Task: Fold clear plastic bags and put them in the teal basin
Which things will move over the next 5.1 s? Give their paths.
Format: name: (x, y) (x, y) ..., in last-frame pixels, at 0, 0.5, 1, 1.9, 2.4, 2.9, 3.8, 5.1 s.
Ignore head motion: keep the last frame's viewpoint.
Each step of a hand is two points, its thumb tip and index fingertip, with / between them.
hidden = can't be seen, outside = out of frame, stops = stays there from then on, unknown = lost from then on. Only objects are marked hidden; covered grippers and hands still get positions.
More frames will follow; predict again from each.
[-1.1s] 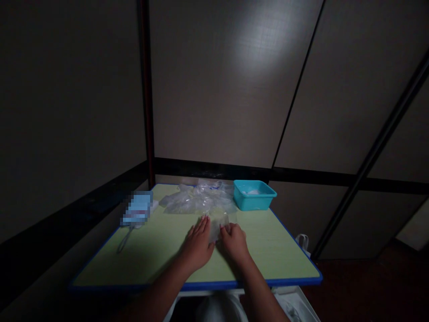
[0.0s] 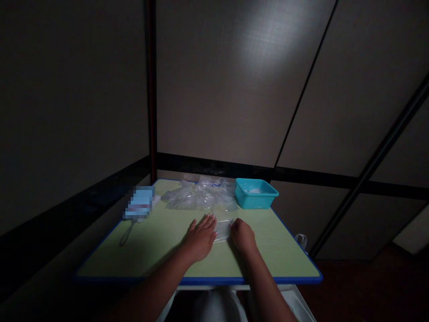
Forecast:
left hand: (216, 233)/(219, 221) (218, 237)/(218, 221) (215, 236)/(217, 223) (228, 238)/(223, 222) (245, 237)/(234, 223) (218, 250)/(221, 235) (211, 254)/(218, 241) (211, 255)/(217, 239)
right hand: (234, 225)/(234, 228) (236, 225)/(236, 223) (227, 222)/(228, 213) (230, 233)/(232, 219) (233, 241)/(232, 221) (226, 236)/(232, 219) (225, 235)/(222, 220) (228, 232)/(229, 218)

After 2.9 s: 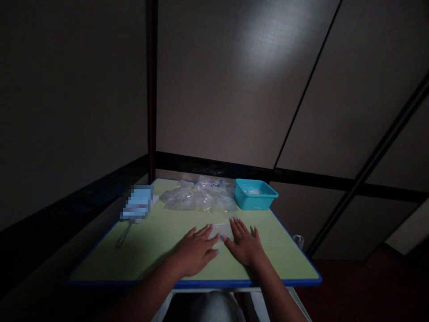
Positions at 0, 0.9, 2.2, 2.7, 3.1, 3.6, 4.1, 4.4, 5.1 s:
clear plastic bag: (222, 232) (215, 232) (219, 234) (223, 232) (225, 231) (214, 223) (193, 230) (187, 232) (191, 233)
left hand: (218, 252)/(221, 236) (211, 256)/(217, 242) (211, 258)/(217, 241) (202, 250)/(209, 239) (207, 242)/(216, 237) (203, 204)/(206, 217) (178, 207)/(181, 225) (176, 209)/(178, 227) (185, 251)/(189, 232)
right hand: (226, 237)/(231, 220) (225, 237)/(221, 221) (228, 234)/(229, 220) unknown

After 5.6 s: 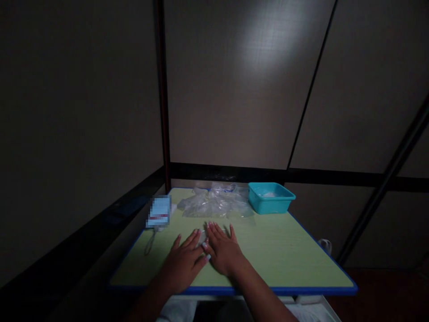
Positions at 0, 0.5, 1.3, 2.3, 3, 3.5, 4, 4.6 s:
left hand: (207, 259)/(210, 248) (189, 252)/(190, 236) (193, 239)/(192, 228) (196, 231)/(194, 224) (195, 229)/(196, 224) (196, 239)/(199, 236) (196, 239)/(199, 237) (197, 238)/(198, 230)

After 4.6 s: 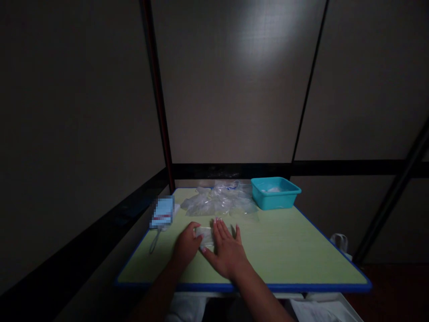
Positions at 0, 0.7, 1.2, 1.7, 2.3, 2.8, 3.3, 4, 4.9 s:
clear plastic bag: (210, 237) (220, 229) (209, 233) (213, 229) (215, 229) (224, 232) (224, 229) hidden (222, 236)
left hand: (200, 235)/(201, 228) (218, 225)/(220, 219) (214, 235)/(200, 219) (215, 229)/(203, 217) (211, 231)/(205, 217) (218, 236)/(214, 218) (232, 232)/(223, 223) (229, 231)/(222, 223) (214, 243)/(217, 227)
right hand: (205, 247)/(213, 222) (205, 249)/(210, 227) (209, 249)/(213, 226) (213, 251)/(210, 225) (216, 249)/(219, 223) (219, 255)/(225, 226) (220, 256)/(221, 224) (223, 258)/(223, 227) (220, 243)/(222, 225)

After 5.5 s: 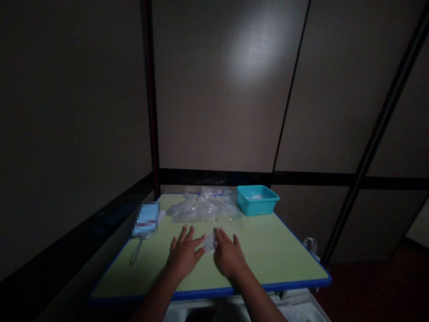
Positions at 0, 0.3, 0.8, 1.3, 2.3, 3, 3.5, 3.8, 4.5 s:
left hand: (204, 249)/(205, 236) (210, 247)/(210, 233) (207, 246)/(207, 230) (207, 245)/(205, 230) (204, 248)/(206, 234) (198, 224)/(196, 227) (208, 230)/(202, 236) (208, 234)/(204, 238) (207, 229)/(204, 233)

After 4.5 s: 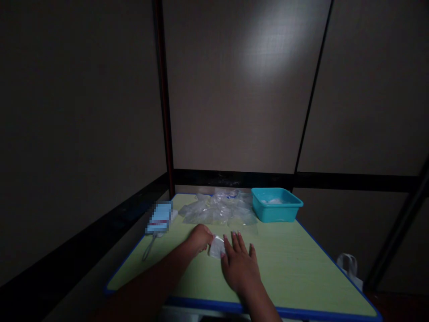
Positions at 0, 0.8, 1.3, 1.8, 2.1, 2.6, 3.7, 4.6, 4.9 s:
clear plastic bag: (218, 247) (218, 247) (218, 247) (217, 247) (219, 247) (219, 248) (219, 239) (221, 233) (238, 223)
left hand: (218, 233)/(215, 237) (220, 236)/(212, 245) (221, 235)/(213, 244) (221, 235)/(213, 244) (223, 237)/(217, 243) (218, 239)/(216, 245) (217, 232)/(214, 239) (218, 233)/(215, 239) (219, 221)/(222, 230)
right hand: (225, 253)/(225, 236) (224, 253)/(225, 236) (224, 253)/(225, 235) (225, 254)/(225, 235) (224, 255)/(225, 237) (225, 255)/(224, 237) (223, 234)/(228, 237) (227, 230)/(232, 235) (246, 220)/(248, 224)

